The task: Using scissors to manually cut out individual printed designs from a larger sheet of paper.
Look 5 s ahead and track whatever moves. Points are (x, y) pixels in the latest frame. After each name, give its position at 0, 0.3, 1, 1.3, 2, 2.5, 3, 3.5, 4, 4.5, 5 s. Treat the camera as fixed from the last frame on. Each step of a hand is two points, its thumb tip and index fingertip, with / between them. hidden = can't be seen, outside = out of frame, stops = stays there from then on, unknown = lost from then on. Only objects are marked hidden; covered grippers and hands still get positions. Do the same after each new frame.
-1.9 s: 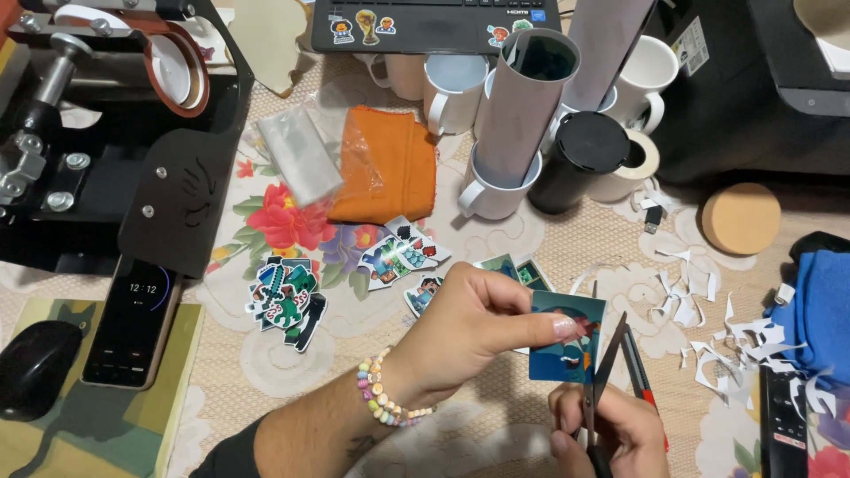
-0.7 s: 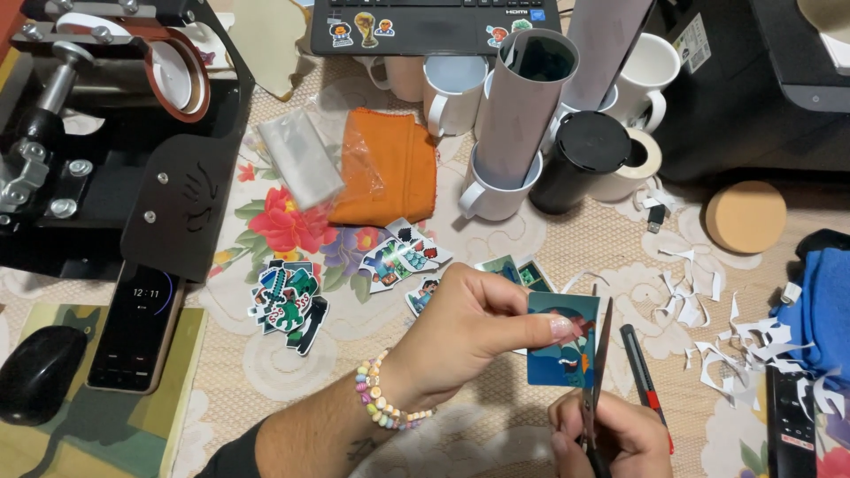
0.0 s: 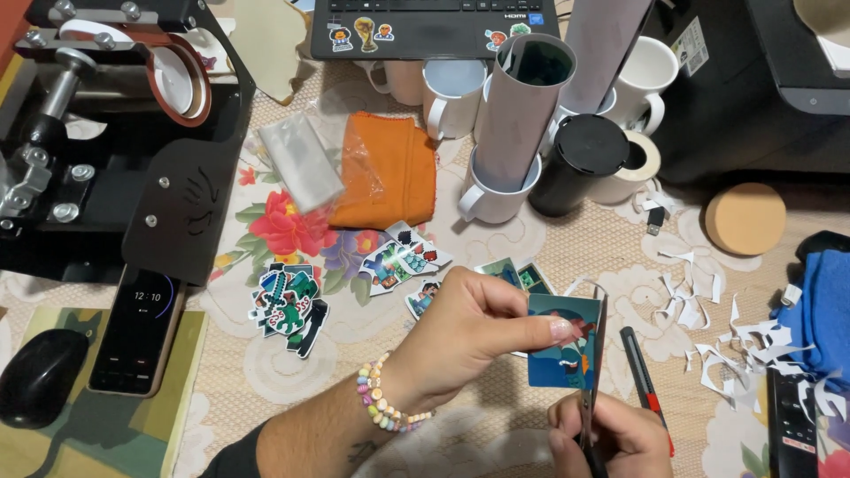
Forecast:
teal rectangular picture sticker: (563, 343) (554, 345) (553, 361) (553, 361) (553, 361) (561, 379) (561, 380) (564, 390) (566, 392) stops
left hand: (575, 329)/(530, 357) (575, 324)/(567, 333) (576, 336)/(573, 339) (574, 336)/(572, 338) (574, 334)/(574, 332) (586, 352)/(593, 338) (586, 353)/(591, 340) (592, 365)/(594, 350) (593, 368)/(594, 355) (594, 372)/(595, 362) (594, 375)/(595, 365)
right hand: (550, 423)/(569, 443) (542, 418)/(563, 441) (541, 415)/(545, 420) (542, 416)/(540, 410) (542, 416)/(541, 413) (547, 395)/(537, 388) (547, 407)/(539, 390) (561, 421)/(551, 407) (562, 429)/(553, 406) (557, 420)/(549, 394) (558, 424)/(550, 393)

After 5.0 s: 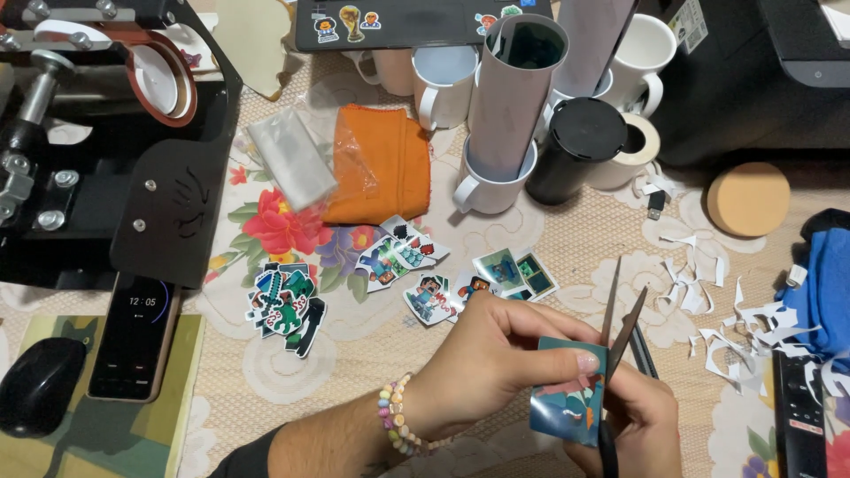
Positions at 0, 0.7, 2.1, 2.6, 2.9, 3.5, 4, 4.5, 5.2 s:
black-handled scissors: (607, 382) (605, 398) (606, 434) (637, 428) (614, 370) (606, 338) (571, 396) (525, 416) (637, 403)
teal rectangular picture sticker: (568, 390) (554, 397) (533, 414) (547, 403) (555, 347) (514, 345) (477, 333) (471, 340) (524, 332)
left hand: (596, 368)/(596, 357) (585, 377)/(590, 360) (574, 408)/(567, 406) (581, 397)/(580, 391) (540, 332)/(531, 326) (512, 362)/(513, 351) (495, 344)/(492, 342) (491, 354)/(482, 356) (549, 341)/(529, 357)
right hand: (561, 416)/(552, 385) (565, 420)/(557, 381) outside (610, 456)/(630, 465) (566, 397)/(593, 393) (554, 356)/(580, 360) (540, 421)/(567, 421) (511, 410)/(491, 361) (568, 452)/(590, 436)

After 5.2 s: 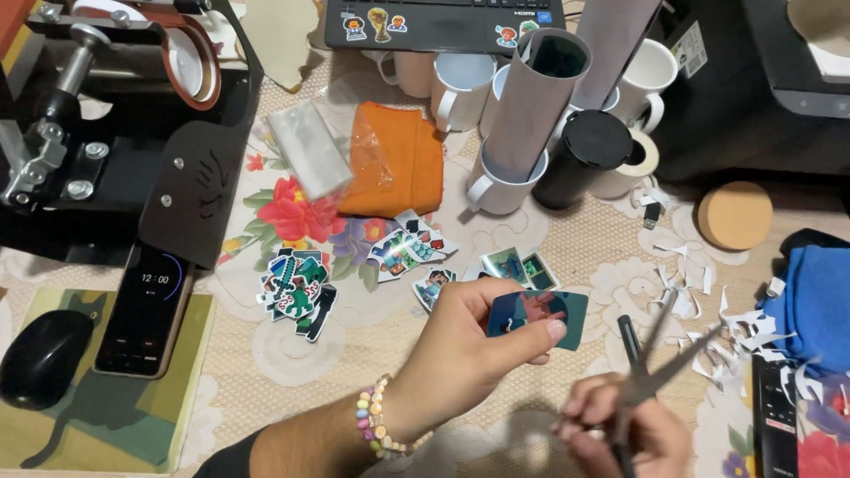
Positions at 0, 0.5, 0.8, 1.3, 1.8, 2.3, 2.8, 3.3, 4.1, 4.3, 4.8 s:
black-handled scissors: (634, 392) (575, 367) (573, 367) (568, 367) (566, 366) (563, 371) (561, 373) (683, 386) (617, 338) (615, 333) (621, 346)
teal rectangular picture sticker: (538, 319) (538, 309) (536, 314) (532, 312) (531, 311) (531, 311) (532, 310) (531, 309) (306, 285) (307, 282) (306, 296)
left hand: (561, 327)/(541, 342) (566, 316)/(529, 340) (568, 321)/(525, 365) (561, 322)/(520, 358) (561, 320)/(526, 355) (554, 319)/(496, 332) (553, 318)/(505, 332) (555, 317)/(516, 336) (303, 315)/(281, 283) (310, 310)/(286, 274) (333, 273)/(322, 288)
right hand: (568, 436)/(589, 422) (526, 386)/(544, 399) (525, 387)/(548, 404) (517, 390)/(537, 395) (517, 386)/(538, 394) (519, 386)/(539, 398) (516, 387)/(538, 400) (664, 404)/(643, 385) (585, 337)/(599, 325) (594, 336)/(606, 324) (600, 354)/(609, 337)

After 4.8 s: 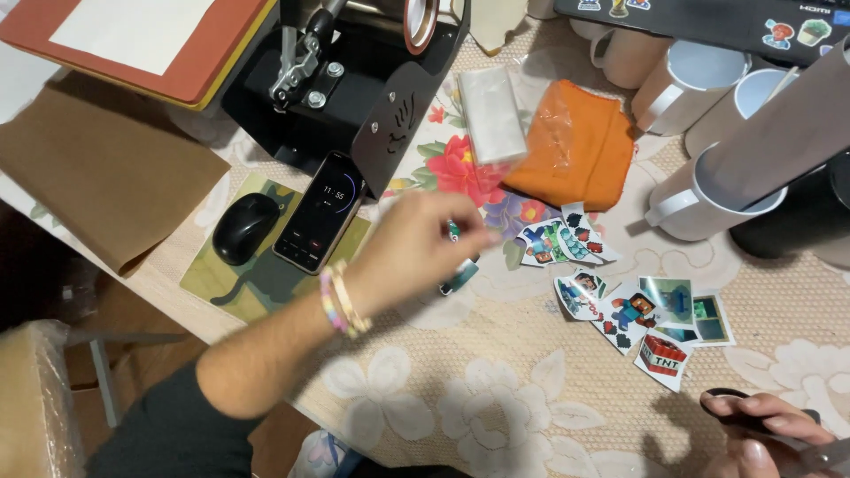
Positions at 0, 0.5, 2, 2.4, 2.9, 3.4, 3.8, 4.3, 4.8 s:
black-handled scissors: (790, 441) (637, 473) (835, 441) outside outside (846, 455) (824, 448) (846, 453) outside
red TNT block sticker: (661, 357) (661, 357) (661, 357) (728, 381) (777, 406) outside outside outside outside
left hand: (504, 239)/(486, 250) (636, 443)/(631, 431) (639, 383)/(638, 352) (717, 368)/(703, 362) (762, 411)/(740, 390) outside outside/(825, 437) outside/(834, 426) outside
right hand: (753, 437)/(775, 424) outside outside/(779, 419) (821, 440)/(830, 435) (786, 439)/(830, 461) (746, 455)/(761, 448) (743, 434)/(753, 400) (752, 442)/(750, 438) outside

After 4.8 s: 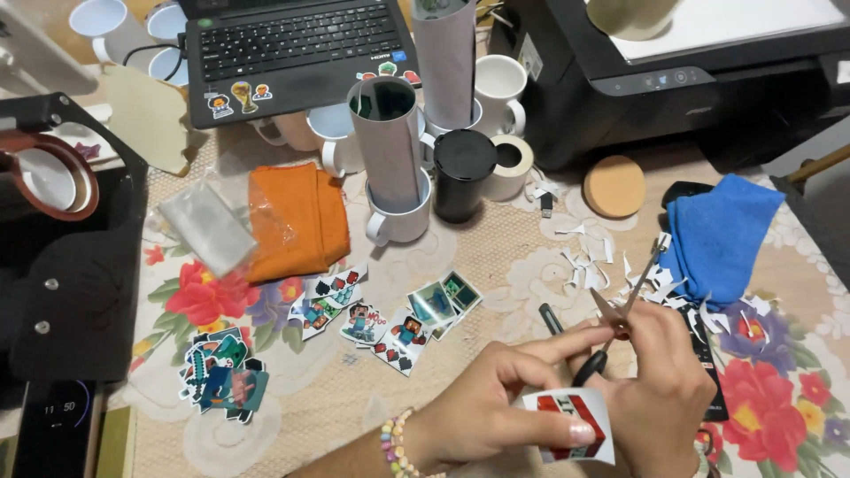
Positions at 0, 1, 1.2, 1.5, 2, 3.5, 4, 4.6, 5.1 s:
black-handled scissors: (618, 321) (576, 362) (554, 375) (507, 379) (496, 383) (625, 339) (512, 335) (484, 334) (487, 332)
red TNT block sticker: (570, 425) (488, 390) (484, 371) (479, 375) (469, 382) (455, 382) (446, 335) (419, 311) (412, 308)
left hand: (586, 434)/(577, 426) (488, 396)/(483, 391) (496, 377)/(505, 322) (507, 373)/(482, 406) (315, 267)/(338, 258) (454, 384)/(450, 378) (464, 339)/(466, 328) (451, 291)/(461, 298) (449, 289)/(452, 312)
right hand: (599, 342)/(615, 311) (572, 404)/(557, 357) (613, 417)/(540, 395) (558, 419)/(489, 390) (483, 436)/(492, 377) (617, 340)/(617, 307) (473, 353)/(497, 336) (440, 364)/(446, 344) (446, 359)/(457, 346)

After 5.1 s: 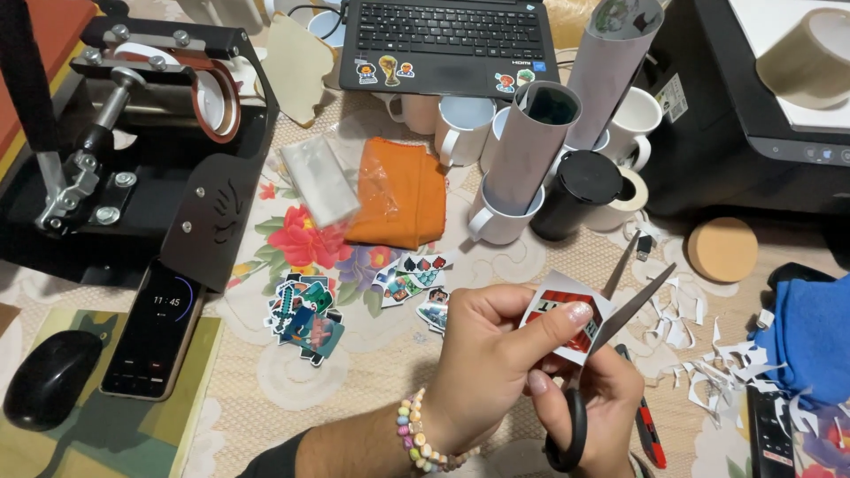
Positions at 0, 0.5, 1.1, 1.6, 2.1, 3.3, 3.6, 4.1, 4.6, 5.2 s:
black-handled scissors: (584, 361) (584, 358) (584, 360) (583, 360) (580, 356) (572, 355) (570, 355) (566, 360) (566, 360) (584, 357)
red TNT block sticker: (564, 319) (564, 317) (565, 318) (564, 316) (559, 312) (549, 307) (546, 307) (540, 306) (542, 310) (572, 306)
left hand: (583, 310)/(579, 333) (582, 306)/(567, 342) (585, 311)/(583, 329) (583, 309)/(578, 329) (583, 314)/(564, 335) (576, 310)/(542, 342) (573, 312)/(540, 341) (566, 312)/(500, 326) (570, 319)/(559, 338) (589, 310)/(562, 354)
right hand: (537, 376)/(545, 366) (537, 372)/(546, 368) (541, 375)/(542, 365) (538, 372)/(541, 365) (538, 378)/(550, 389) (533, 384)/(547, 388) (531, 383)/(548, 393) (528, 385)/(547, 395) (530, 383)/(548, 393) (542, 369)/(560, 385)

